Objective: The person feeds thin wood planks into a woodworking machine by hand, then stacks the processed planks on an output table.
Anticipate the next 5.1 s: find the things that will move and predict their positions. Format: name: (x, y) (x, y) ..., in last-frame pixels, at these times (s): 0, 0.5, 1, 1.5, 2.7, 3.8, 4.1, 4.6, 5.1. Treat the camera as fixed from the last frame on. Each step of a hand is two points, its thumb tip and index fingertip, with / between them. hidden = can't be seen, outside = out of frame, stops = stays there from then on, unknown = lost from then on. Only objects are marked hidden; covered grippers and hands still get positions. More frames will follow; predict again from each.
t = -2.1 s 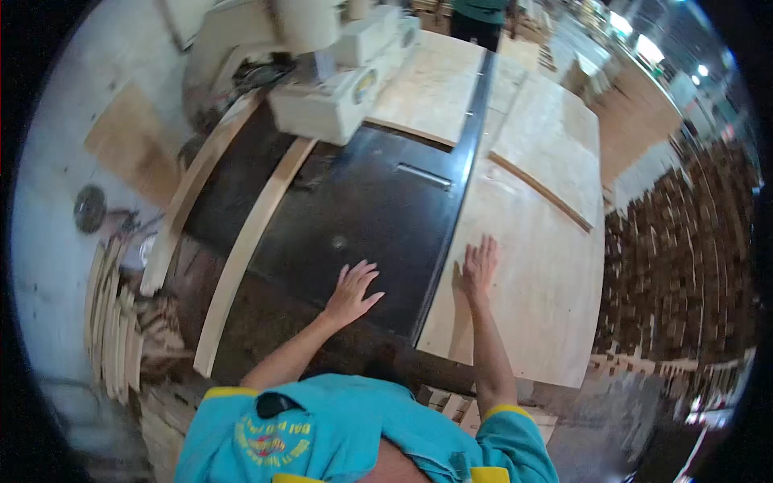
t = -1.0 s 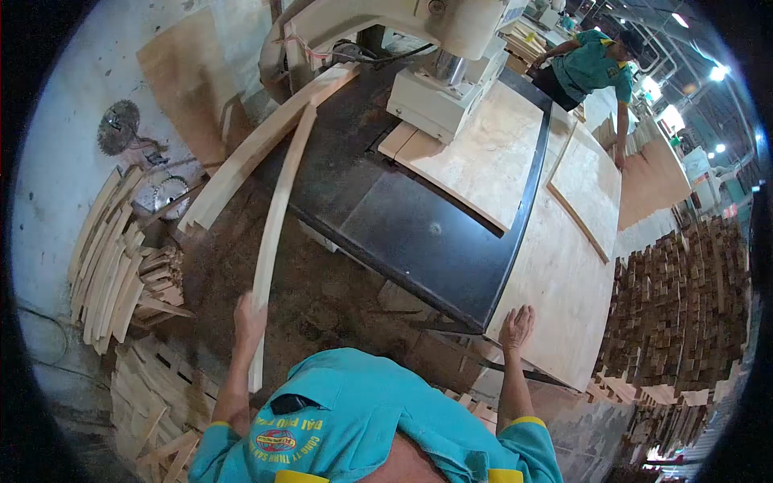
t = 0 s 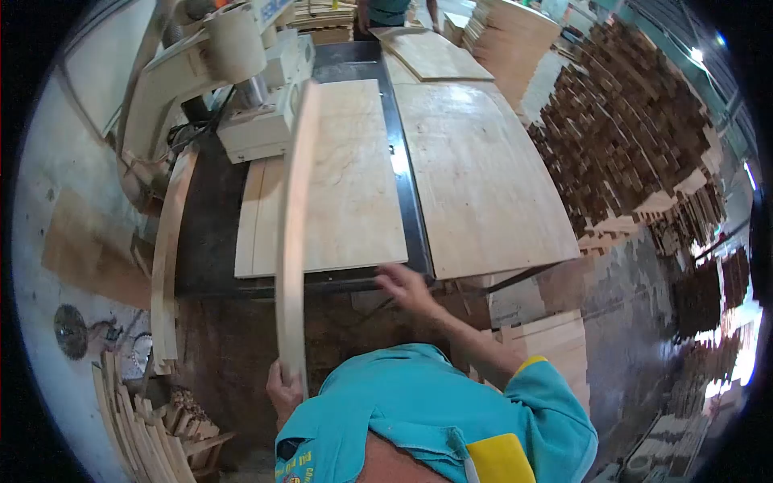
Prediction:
long narrow wood strip: (291, 242) (494, 222) (541, 214) stops
long narrow wood strip: (251, 199) (251, 199) (247, 258) (245, 300) (303, 294) (347, 253) (364, 273) (494, 208) (569, 220)
wide plywood board: (336, 179) (336, 179) (329, 243) (332, 287) (428, 245) (453, 131) (453, 106) stops
left hand: (295, 370)/(282, 359) (365, 296)/(355, 277) (265, 346)/(245, 335) (253, 376)/(258, 372) (273, 398)/(261, 397) (321, 392)/(310, 389) (310, 397)/(300, 392) (316, 324)/(307, 308) (321, 338)/(316, 330)
right hand: (384, 276)/(383, 267) (504, 210)/(509, 211) (529, 223)/(537, 217) (413, 354)/(406, 354) (483, 324)/(480, 322) (426, 188)/(428, 168) (390, 272)/(368, 243) (500, 214)/(508, 206) (565, 213)/(568, 220)

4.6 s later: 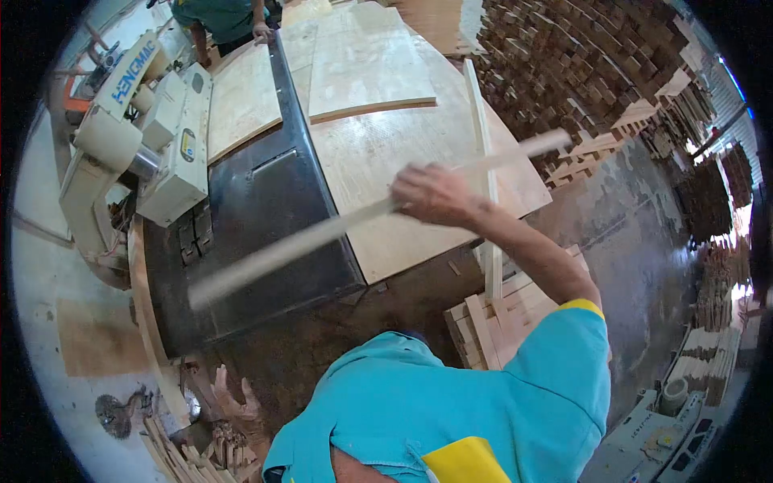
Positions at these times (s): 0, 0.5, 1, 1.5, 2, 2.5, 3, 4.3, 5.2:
long narrow wood strip: (380, 209) (524, 165) (497, 177) (499, 163) stops
wide plywood board: (244, 103) (244, 103) (244, 103) (244, 103) (244, 103) (244, 103) (235, 312) (304, 317) (322, 118)
left hand: (243, 380)/(230, 370) (267, 379)/(262, 372) (276, 388)/(273, 383) (281, 399)/(277, 395) (270, 418)/(267, 413) (258, 427)/(255, 420) (262, 413)/(249, 403) (304, 428)/(297, 416) (256, 301)/(232, 285)
right hand: (397, 210)/(404, 196) (518, 157)/(524, 163) (489, 157)/(501, 162) (483, 162)/(505, 151) (391, 247)/(389, 241) (344, 304)/(349, 295) (343, 314)/(355, 302) (403, 380)/(399, 376) (327, 193)/(322, 169)

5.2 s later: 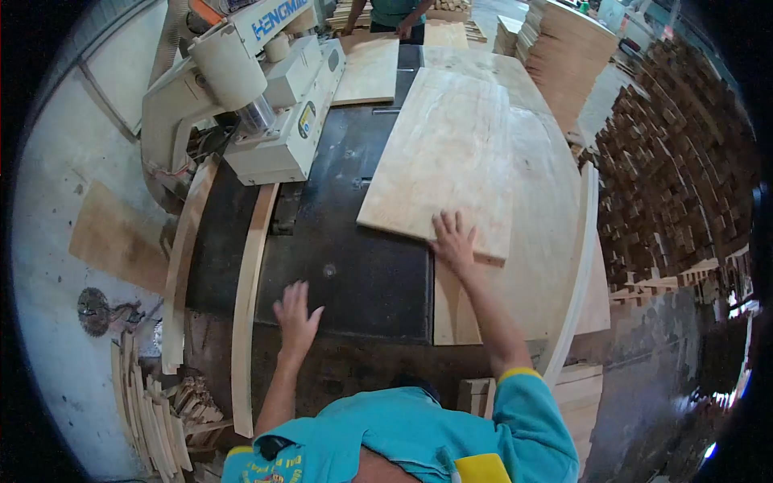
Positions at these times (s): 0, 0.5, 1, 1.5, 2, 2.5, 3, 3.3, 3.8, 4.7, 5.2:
long narrow wood strip: (248, 290) (250, 296) (314, 329) (396, 298) (404, 299) (489, 293) (565, 282) (569, 281) (569, 274) stops
wide plywood board: (366, 70) (366, 70) (366, 70) (366, 70) (366, 70) (366, 70) (366, 70) (366, 70) (366, 70) (293, 359) (327, 384)
wide plywood board: (444, 159) (246, 200) stops
left hand: (319, 313)/(302, 287) (250, 375)/(228, 359) (276, 428)/(264, 413) (373, 363)/(362, 325) (368, 389)/(355, 345) (341, 384)/(332, 360) (335, 390)/(329, 374) (341, 389)/(338, 374) (317, 409)/(313, 396) (278, 449)/(262, 430) (291, 463)/(284, 447)
right hand: (431, 241)/(437, 216) (410, 230)/(422, 212) (409, 260)/(418, 253) (375, 336)/(388, 337) (373, 349)/(381, 350) (506, 276)/(508, 280) (560, 297)/(579, 286) (561, 296)/(587, 284) (563, 399)/(554, 396) (365, 395)/(361, 391) (400, 432)/(394, 429)

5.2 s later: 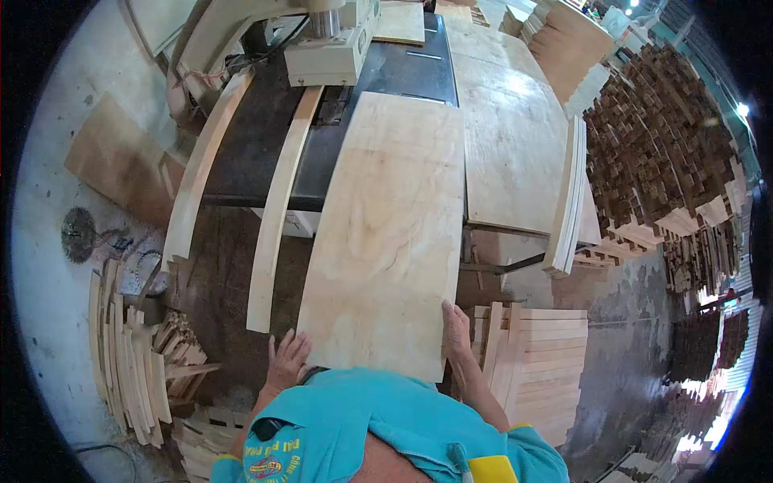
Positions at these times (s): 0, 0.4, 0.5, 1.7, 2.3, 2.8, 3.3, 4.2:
long narrow wood strip: (275, 205) (275, 205) (275, 205) (308, 248) (454, 202) (538, 194) (561, 194) (561, 191)
wide plywood board: (389, 229) (443, 209) (467, 179) (429, 8) stops
wide plywood board: (400, 23) (400, 23) (400, 23) (400, 23) (400, 23) (400, 23) (400, 23) (363, 175)
left hand: (313, 367)/(308, 342) (338, 318)/(342, 293) (364, 281)/(369, 255) (283, 354)/(271, 339) (406, 269)/(405, 232) (349, 273)/(342, 258) (346, 274)/(338, 261) (317, 302)/(309, 276)
right hand: (447, 301)/(437, 304) (478, 280)/(472, 279) (468, 258)/(478, 248) (416, 256)/(417, 251) (429, 228)/(431, 233) (544, 182)/(549, 189) (558, 207)/(577, 199) (417, 241)/(411, 247)

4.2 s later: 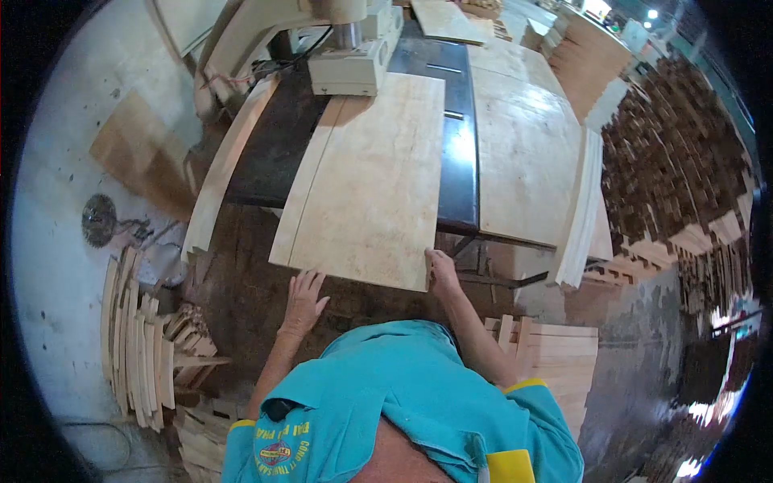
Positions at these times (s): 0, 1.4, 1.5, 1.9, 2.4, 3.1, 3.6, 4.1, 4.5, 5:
long narrow wood strip: (303, 179) (303, 179) (303, 179) (303, 179) (305, 195) (467, 199) (550, 203) (568, 206) stops
wide plywood board: (377, 181) (472, 193) (486, 176) (496, 121) (495, 63) stops
left hand: (328, 300)/(322, 274) (396, 289)/(402, 274) (417, 260)/(422, 244) (364, 217)/(349, 196) (286, 283)/(275, 272) (413, 273)/(402, 241) (387, 280)/(379, 265) (371, 283)/(361, 272) (367, 285)/(358, 272) (350, 291)/(343, 276)
right hand: (428, 248)/(422, 253) (492, 292)/(502, 283) (473, 275)/(486, 254) (484, 174)/(490, 158) (438, 197)/(444, 185) (421, 240)/(424, 243) (549, 195)/(554, 202) (561, 213)/(569, 203) (450, 267)/(443, 266) (475, 348)/(481, 350)

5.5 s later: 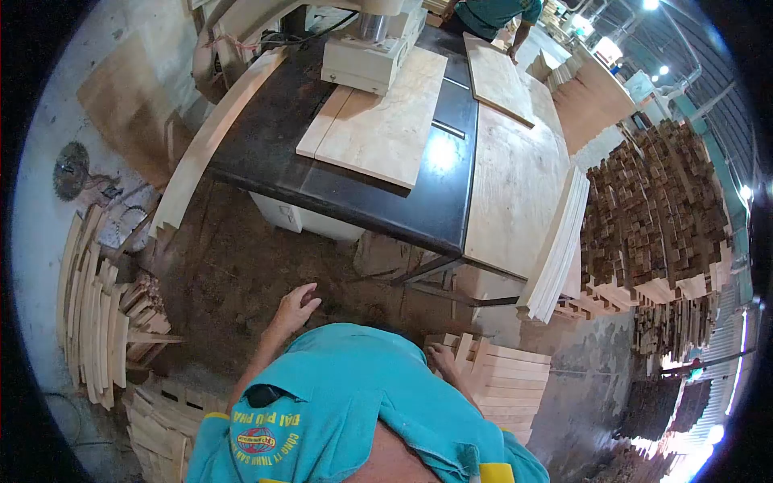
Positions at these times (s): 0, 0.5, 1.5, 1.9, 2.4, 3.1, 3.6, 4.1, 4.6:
long narrow wood strip: (321, 123) (321, 123) (292, 176) (287, 196) (279, 216) (340, 204) (345, 195) (381, 197) (468, 206)
wide plywood board: (389, 123) (389, 123) (349, 194) (368, 225) (416, 258) (484, 195) (499, 154) (536, 113) (536, 113)
left hand: (319, 302)/(314, 285) (307, 302)/(301, 287) (260, 248)/(252, 235) (260, 290)/(259, 286) (242, 333)/(234, 326) (272, 313)/(264, 301) (290, 323)/(282, 313) (333, 307)/(324, 296) (436, 245)/(431, 230)
right hand: (429, 348)/(430, 345) (428, 332)/(427, 329) (375, 276)/(367, 276) (400, 317)/(396, 320) (435, 359)/(428, 359) (443, 273)/(459, 258) (471, 208)/(476, 192) (428, 209)/(415, 218) (506, 201)/(506, 205)

